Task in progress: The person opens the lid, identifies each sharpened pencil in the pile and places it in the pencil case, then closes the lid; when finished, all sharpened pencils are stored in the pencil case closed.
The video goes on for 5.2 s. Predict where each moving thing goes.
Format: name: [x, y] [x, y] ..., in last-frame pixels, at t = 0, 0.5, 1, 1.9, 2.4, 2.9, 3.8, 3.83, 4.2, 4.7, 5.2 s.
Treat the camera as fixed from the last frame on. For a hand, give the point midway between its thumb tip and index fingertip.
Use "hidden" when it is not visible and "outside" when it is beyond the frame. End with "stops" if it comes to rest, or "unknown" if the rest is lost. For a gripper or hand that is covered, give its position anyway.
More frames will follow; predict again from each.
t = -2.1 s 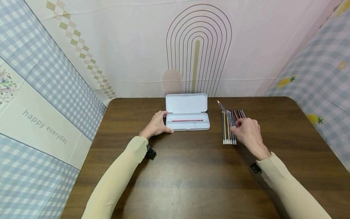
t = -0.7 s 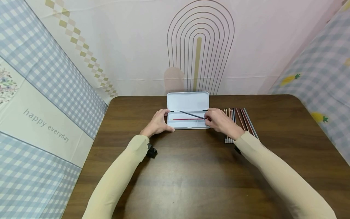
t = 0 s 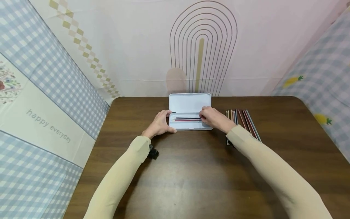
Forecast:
right hand: [203, 119] [201, 119] [201, 119] [200, 118] [203, 113] [212, 113] [235, 125] [236, 125] [237, 130] [237, 133] [241, 135]

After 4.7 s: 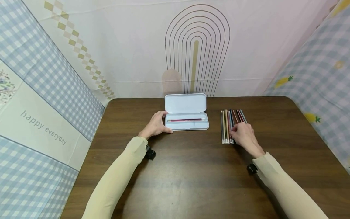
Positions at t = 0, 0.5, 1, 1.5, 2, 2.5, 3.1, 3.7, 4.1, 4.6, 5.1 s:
pale green pencil: [231, 123] [231, 123] [232, 124] [233, 124] [233, 122] [233, 119] [224, 115] [215, 115] [204, 115] [198, 116] [190, 115]
right hand: [232, 132] [235, 134] [236, 134] [236, 134] [234, 133] [235, 131] [231, 127] [223, 125] [217, 124] [211, 122] [203, 120]

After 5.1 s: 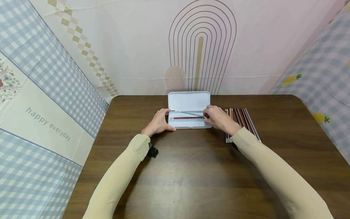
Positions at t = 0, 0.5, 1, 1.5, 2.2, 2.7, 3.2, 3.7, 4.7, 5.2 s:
right hand: [207, 118] [204, 117] [201, 116] [199, 116] [199, 116] [199, 116] [197, 113] [206, 111] [236, 126] [236, 130]

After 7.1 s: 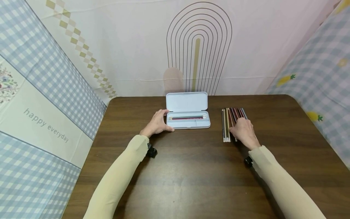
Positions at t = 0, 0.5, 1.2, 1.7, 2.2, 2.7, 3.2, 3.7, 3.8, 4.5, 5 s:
red pencil: [234, 120] [232, 117] [217, 111] [202, 110] [193, 111] [187, 112] [186, 114] stops
right hand: [235, 130] [234, 128] [225, 123] [214, 120] [206, 117] [202, 114] [199, 114] stops

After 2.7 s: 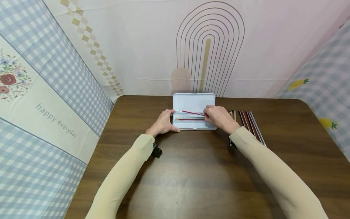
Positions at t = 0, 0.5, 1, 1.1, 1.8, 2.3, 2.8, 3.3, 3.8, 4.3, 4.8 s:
grayish purple pencil: [230, 113] [230, 113] [230, 113] [230, 113] [230, 113] [230, 113] [230, 113] [230, 113] [230, 113] [230, 113] [238, 127]
right hand: [209, 116] [206, 116] [205, 115] [205, 115] [206, 116] [206, 114] [217, 117] [229, 130] [234, 136] [234, 138] [237, 139]

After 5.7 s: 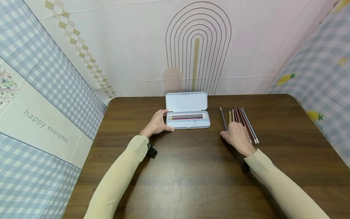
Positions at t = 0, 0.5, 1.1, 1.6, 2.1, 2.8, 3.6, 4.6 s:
grayish purple pencil: [225, 123] [226, 121] [220, 117] [209, 114] [196, 114] [185, 115] [182, 115] [182, 116]
right hand: [228, 134] [231, 136] [230, 130] [223, 125] [214, 121] [205, 118] [203, 117] [199, 116]

